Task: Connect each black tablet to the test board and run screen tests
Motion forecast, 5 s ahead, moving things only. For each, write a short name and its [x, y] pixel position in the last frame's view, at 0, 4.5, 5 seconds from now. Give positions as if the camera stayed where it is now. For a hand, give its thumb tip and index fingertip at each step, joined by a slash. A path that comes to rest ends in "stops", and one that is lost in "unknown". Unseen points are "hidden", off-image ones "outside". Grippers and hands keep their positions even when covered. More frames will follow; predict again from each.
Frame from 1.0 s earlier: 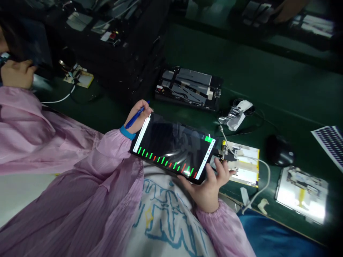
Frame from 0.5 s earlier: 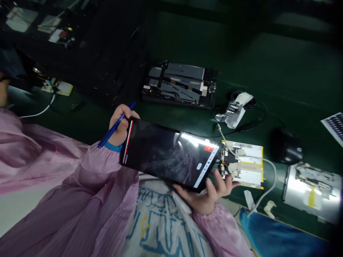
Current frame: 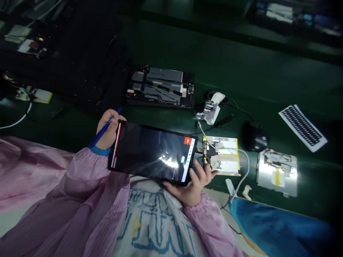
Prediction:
right hand: [164, 181]/[189, 168] [212, 157]/[206, 154] [216, 157]/[212, 156]

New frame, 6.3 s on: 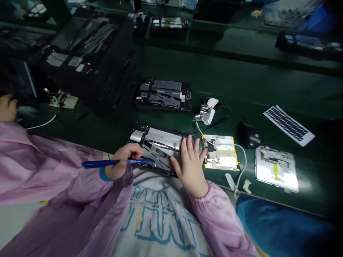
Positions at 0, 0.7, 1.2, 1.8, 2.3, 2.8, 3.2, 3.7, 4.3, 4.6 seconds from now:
black tablet: [161, 150] [160, 149] [160, 149] [154, 151] [202, 57] [159, 55] stops
black tablet: [163, 95] [163, 95] [163, 95] [163, 95] [163, 95] [159, 95] [164, 94] [156, 155] [154, 154] [152, 152]
blue pen: [115, 163] [159, 160] [151, 153] [111, 142] [121, 119] [132, 115] [127, 123] [111, 155] [120, 150] [111, 146]
left hand: [127, 163]/[141, 158] [176, 167]/[174, 169] [171, 154]/[164, 155] [122, 135]/[121, 138] [132, 108]/[136, 110] [140, 113]/[138, 109] [138, 120]/[132, 117] [124, 146]/[117, 147] [129, 143]/[123, 141] [122, 139]/[115, 139]
right hand: [171, 160]/[177, 141] [200, 115]/[198, 116] [178, 160]/[177, 161] [175, 163]/[186, 151] [228, 69]/[244, 58] [185, 81]/[188, 80] [182, 80]/[183, 84] [179, 155]/[186, 147] [171, 155]/[170, 152] [166, 158]/[165, 158]

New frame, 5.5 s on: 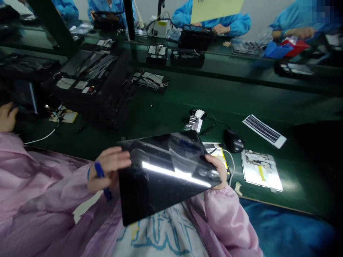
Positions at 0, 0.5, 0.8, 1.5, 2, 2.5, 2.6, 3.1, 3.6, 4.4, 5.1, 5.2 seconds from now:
black tablet: [150, 159] [151, 159] [172, 165] stops
blue pen: [117, 150] [121, 147] [145, 144] [195, 154] [195, 156] [197, 155] [197, 155] [197, 154] [198, 154] [200, 148] [199, 161] [199, 160]

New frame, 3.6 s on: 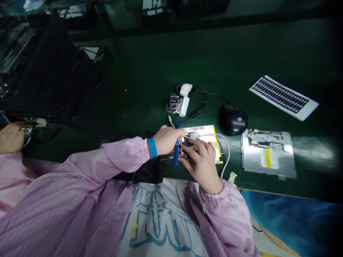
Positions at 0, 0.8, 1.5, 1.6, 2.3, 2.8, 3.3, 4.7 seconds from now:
black tablet: [142, 167] [142, 167] [142, 167] [142, 167] [142, 167] [125, 156] [123, 157] [122, 162]
blue pen: [177, 146] [176, 141] [174, 158] [174, 156] [174, 156] [92, 142] [82, 152] [84, 149]
left hand: [177, 144]/[179, 143] [185, 141]/[179, 138] [179, 151]/[175, 153] [177, 149]/[175, 152] [178, 152]/[176, 153] [104, 137]/[95, 139] [92, 143]/[85, 145] [93, 139]/[90, 143]
right hand: [179, 157]/[181, 146] [184, 155]/[182, 151] [192, 157]/[188, 151] [189, 158]/[187, 150] [187, 157]/[185, 148] [188, 146]/[191, 136] [184, 143]/[187, 134] [124, 183]/[115, 176]

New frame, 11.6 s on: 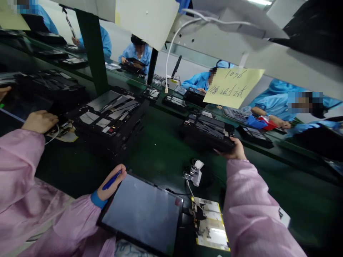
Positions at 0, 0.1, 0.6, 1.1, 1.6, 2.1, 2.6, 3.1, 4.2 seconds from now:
black tablet: [143, 213] [143, 213] [144, 215] [146, 212] [148, 212] [151, 215] [149, 214] [150, 207] [152, 206]
blue pen: [112, 180] [113, 179] [114, 180] [115, 179] [117, 177] [118, 179] [117, 179] [118, 177] [124, 177]
stack of black tablets: [207, 131] [207, 131] [172, 145] [164, 143] stops
white USB cable: hidden hidden hidden hidden [229, 228] [229, 228] [229, 228] [233, 221] [243, 231]
left hand: [127, 169]/[122, 176] [128, 170]/[123, 176] [127, 172]/[122, 176] [129, 171]/[125, 176] [130, 170]/[126, 175] [131, 171]/[127, 177] [131, 171]/[127, 176] [133, 171]/[126, 173] [140, 175]/[128, 170]
right hand: [230, 134]/[226, 140] [229, 136]/[225, 140] [196, 149]/[191, 151] [180, 188]/[184, 161] [174, 253]/[183, 206] [155, 256]/[147, 233] [158, 252]/[156, 226] [197, 192]/[197, 192] [197, 229]/[192, 234]

